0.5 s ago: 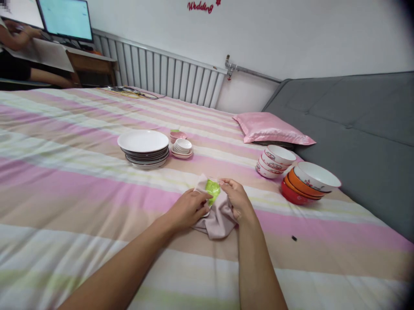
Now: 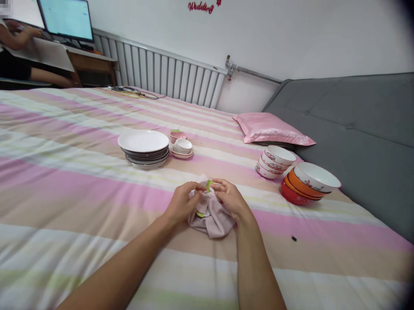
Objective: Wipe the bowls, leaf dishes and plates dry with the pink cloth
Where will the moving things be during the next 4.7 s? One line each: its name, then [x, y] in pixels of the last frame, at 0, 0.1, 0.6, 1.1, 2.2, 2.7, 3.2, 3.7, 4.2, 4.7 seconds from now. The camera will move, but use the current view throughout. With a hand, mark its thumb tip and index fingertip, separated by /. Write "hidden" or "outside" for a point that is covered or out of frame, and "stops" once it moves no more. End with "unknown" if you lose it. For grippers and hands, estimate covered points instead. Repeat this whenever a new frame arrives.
green and white leaf dish: [206, 198] [206, 198] [208, 195] [214, 191] [203, 201] [204, 198] [204, 197] [204, 195] [199, 212] [198, 204]
left hand: [199, 191]/[205, 190] [195, 190]/[196, 183] [196, 204]/[198, 202] [197, 203]/[204, 193] [198, 195]/[203, 191] [199, 195]/[204, 192] [199, 192]/[202, 192] [197, 190]/[200, 189] [198, 190]/[198, 191] [190, 183]/[194, 189]
right hand: [217, 196]/[211, 181] [215, 197]/[209, 182] [215, 192]/[227, 184] [217, 187]/[216, 184] [215, 180]/[218, 164] [212, 180]/[210, 180] [215, 178]/[210, 179] [212, 184]/[210, 174] [203, 185]/[206, 189] [207, 182]/[201, 183]

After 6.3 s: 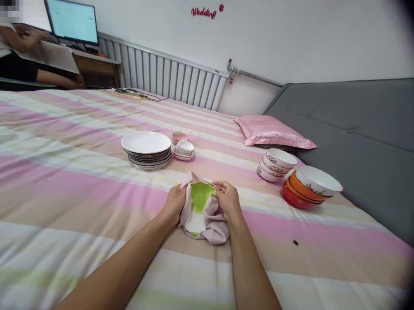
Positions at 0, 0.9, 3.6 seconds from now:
pink cloth: [213, 221] hidden [195, 225]
right hand: [212, 186]/[212, 184] [212, 210]/[202, 209] [190, 198]/[189, 189]

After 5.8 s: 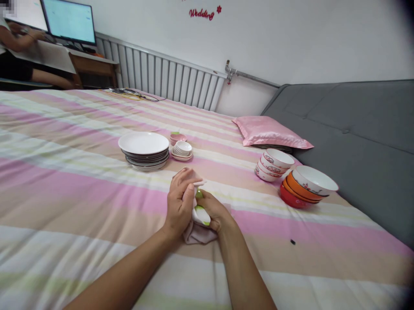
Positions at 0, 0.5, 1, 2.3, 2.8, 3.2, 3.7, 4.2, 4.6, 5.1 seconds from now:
green and white leaf dish: [201, 208] [195, 205] [195, 194] [210, 190] [210, 199] [207, 190] [198, 202] [189, 200] [192, 191] [212, 178]
pink cloth: [196, 229] [193, 228] [196, 231] [204, 225] [203, 228] [200, 220] [196, 222] [192, 225] [194, 224] [201, 215]
left hand: [191, 185]/[202, 181] [182, 175]/[191, 169] [185, 175]/[203, 177] [199, 182]/[205, 180] [201, 186]/[208, 188] [188, 177]/[203, 179] [180, 174]/[194, 176] [175, 171]/[189, 173] [179, 175]/[193, 174] [200, 189]/[199, 181]
right hand: [187, 197]/[189, 194] [190, 196]/[190, 189] [202, 186]/[203, 183] [220, 175]/[217, 173] [213, 186]/[211, 181] [214, 180]/[217, 177] [203, 184]/[197, 189] [195, 189]/[189, 186] [200, 183]/[195, 181] [218, 180]/[213, 176]

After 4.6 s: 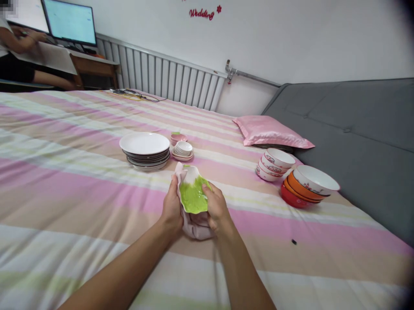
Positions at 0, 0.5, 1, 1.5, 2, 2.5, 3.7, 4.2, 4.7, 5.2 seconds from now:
green and white leaf dish: [193, 191] [213, 178] [204, 181] [197, 183] [193, 189] [197, 187] [194, 189] [205, 193] [211, 189] [210, 188]
pink cloth: [195, 224] [202, 215] [198, 220] [194, 217] [191, 217] [194, 219] [190, 219] [194, 224] stops
left hand: [180, 175]/[194, 174] [201, 189]/[200, 181] [198, 185]/[192, 171] [195, 185]/[194, 180] [189, 180]/[188, 187] [199, 189]/[194, 185] [193, 183]/[190, 187] [203, 193]/[200, 195] [205, 193]/[202, 197] [204, 194]/[204, 193]
right hand: [201, 183]/[196, 181] [218, 180]/[214, 176] [206, 185]/[207, 173] [203, 189]/[198, 173] [198, 193]/[189, 177] [204, 190]/[197, 176] [195, 189]/[191, 182] [210, 179]/[202, 189] unknown

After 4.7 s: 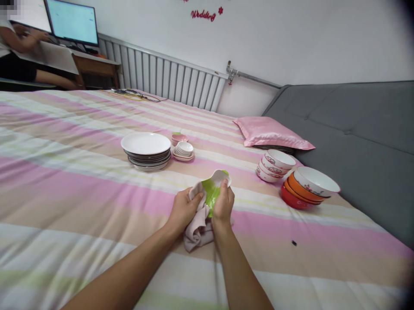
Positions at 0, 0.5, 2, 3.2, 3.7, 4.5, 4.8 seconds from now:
green and white leaf dish: [213, 189] [212, 188] [204, 187] [229, 177] [247, 181] stops
pink cloth: [197, 225] [199, 224] [198, 221] [200, 217] [202, 215] stops
left hand: [206, 193]/[204, 198] [206, 195]/[205, 194] [204, 193]/[203, 191] [189, 182]/[190, 192] [191, 184]/[192, 193] [192, 187]/[192, 188] [191, 188]/[192, 192]

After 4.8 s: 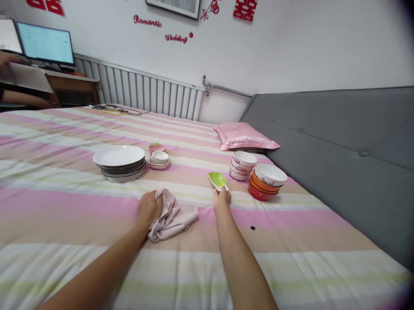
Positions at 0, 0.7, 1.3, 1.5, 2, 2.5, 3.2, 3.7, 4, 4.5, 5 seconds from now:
green and white leaf dish: [217, 181] [221, 172] [220, 172] stops
pink cloth: [169, 216] [170, 220] [171, 220] [171, 219] [170, 220] [169, 222] [157, 228] [162, 223] [166, 220] [165, 222] hidden
plain white plate: [119, 156] [119, 156] [119, 156] [119, 156] [119, 156] [119, 156] [119, 156] [119, 156] [118, 158] [121, 162] [157, 170]
left hand: [160, 194]/[163, 198] [162, 194]/[165, 199] [161, 194]/[164, 202] [162, 194]/[163, 201] [161, 194]/[164, 201] [158, 196]/[162, 202] [152, 194]/[151, 189] [133, 173]/[128, 159] [129, 169]/[126, 164] [123, 168]/[129, 169] [152, 180]/[158, 181]
right hand: [224, 183]/[223, 183] [223, 170]/[223, 170] [221, 180]/[223, 176] [219, 177]/[220, 176] [218, 176]/[224, 173] [184, 180]/[188, 174] [155, 199]/[155, 209] [161, 197]/[162, 206] [164, 193]/[162, 198] [161, 193]/[160, 197] unknown

